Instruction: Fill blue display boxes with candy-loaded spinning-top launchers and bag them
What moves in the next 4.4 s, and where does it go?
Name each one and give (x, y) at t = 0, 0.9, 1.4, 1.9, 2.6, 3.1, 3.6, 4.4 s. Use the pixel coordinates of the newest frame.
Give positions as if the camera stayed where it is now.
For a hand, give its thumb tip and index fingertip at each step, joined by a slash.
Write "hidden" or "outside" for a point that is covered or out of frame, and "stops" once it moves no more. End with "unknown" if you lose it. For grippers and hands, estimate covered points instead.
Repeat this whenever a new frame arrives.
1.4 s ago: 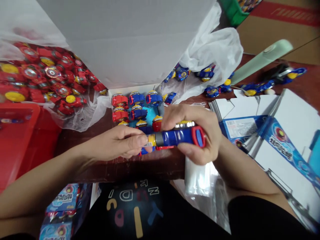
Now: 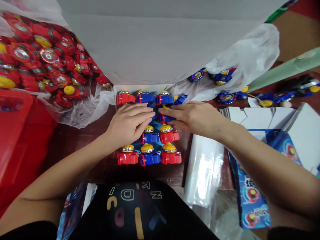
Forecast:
blue display box with lid: (147, 107) (147, 107) (151, 119) (152, 122) (151, 126) (150, 128) (166, 138) (157, 132)
left hand: (150, 120)/(156, 116) (117, 156)/(113, 139) (119, 141)/(104, 144) (121, 146)/(111, 148) (119, 150)/(118, 150) (116, 150)/(117, 147) (133, 202)/(134, 142) (154, 176)/(169, 156)
right hand: (170, 121)/(160, 110) (222, 150)/(199, 141) (192, 142)/(193, 138) (189, 139)/(190, 138) (186, 151)/(185, 151) (186, 161)/(183, 157) (193, 188)/(203, 150) (208, 136)/(204, 132)

